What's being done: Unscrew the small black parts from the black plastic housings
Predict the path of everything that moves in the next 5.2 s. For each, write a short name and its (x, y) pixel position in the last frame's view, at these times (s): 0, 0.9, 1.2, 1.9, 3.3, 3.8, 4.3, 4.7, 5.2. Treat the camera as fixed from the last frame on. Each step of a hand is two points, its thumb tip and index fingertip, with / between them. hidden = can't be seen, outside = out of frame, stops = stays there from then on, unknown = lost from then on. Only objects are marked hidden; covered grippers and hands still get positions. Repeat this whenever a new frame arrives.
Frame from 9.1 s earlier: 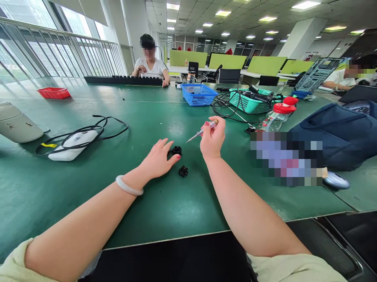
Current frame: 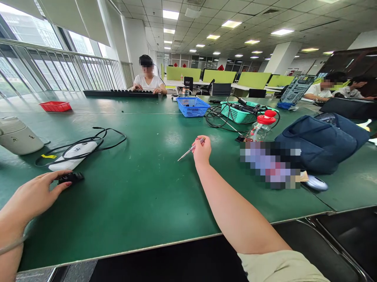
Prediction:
clear-handled screwdriver: (191, 150) (191, 139) (186, 143) (181, 146) (186, 150) (188, 147) (187, 146) (185, 145) (184, 144)
black plastic housing: (71, 178) (174, 167) stops
left hand: (70, 176)/(71, 172) (172, 169)/(172, 161) stops
right hand: (197, 139)/(198, 138) (194, 134)/(199, 128) (186, 136)/(189, 128) (180, 139)/(180, 131) (187, 138)/(192, 137) (193, 137)/(195, 132) (190, 136)/(193, 131) (183, 137)/(189, 131) (185, 136)/(187, 128)

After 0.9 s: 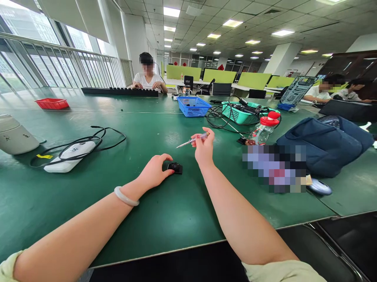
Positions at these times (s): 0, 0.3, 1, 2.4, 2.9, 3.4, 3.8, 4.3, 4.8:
clear-handled screwdriver: (193, 139) (188, 144) (184, 147) (187, 150) (190, 148) (189, 146) stops
right hand: (197, 134)/(202, 129) (189, 136)/(192, 128) (183, 139)/(183, 131) (189, 139)/(194, 137) (195, 137)/(198, 132) (192, 136)/(196, 131) (186, 138)/(192, 131) (187, 137)/(190, 128) (192, 138)/(192, 131)

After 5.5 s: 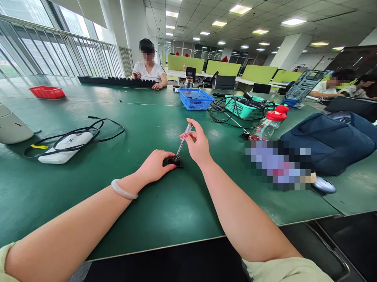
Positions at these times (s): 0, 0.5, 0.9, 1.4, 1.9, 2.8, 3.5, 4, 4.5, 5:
right hand: (185, 134)/(185, 120) (182, 134)/(185, 120) (180, 135)/(187, 124) (184, 136)/(190, 129) (190, 131)/(194, 122) (183, 137)/(179, 126) (188, 134)/(189, 124) (180, 139)/(177, 129) (184, 135)/(185, 125) (176, 140)/(179, 132)

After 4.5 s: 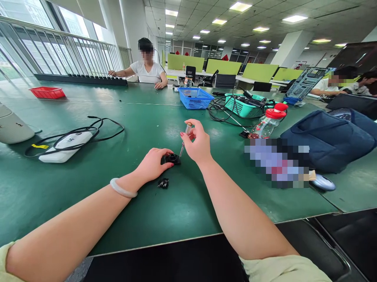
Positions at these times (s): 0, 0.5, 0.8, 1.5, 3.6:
clear-handled screwdriver: (185, 140) (180, 141) (178, 141) (174, 142) (206, 143)
left hand: (173, 163)/(173, 155) (169, 164)/(174, 154) (169, 164)/(174, 155) (169, 163)/(172, 158) (174, 167)/(182, 161)
right hand: (182, 133)/(183, 124) (174, 139)/(177, 130) (176, 137)/(173, 127) (170, 141)/(166, 134) (213, 130)/(211, 134)

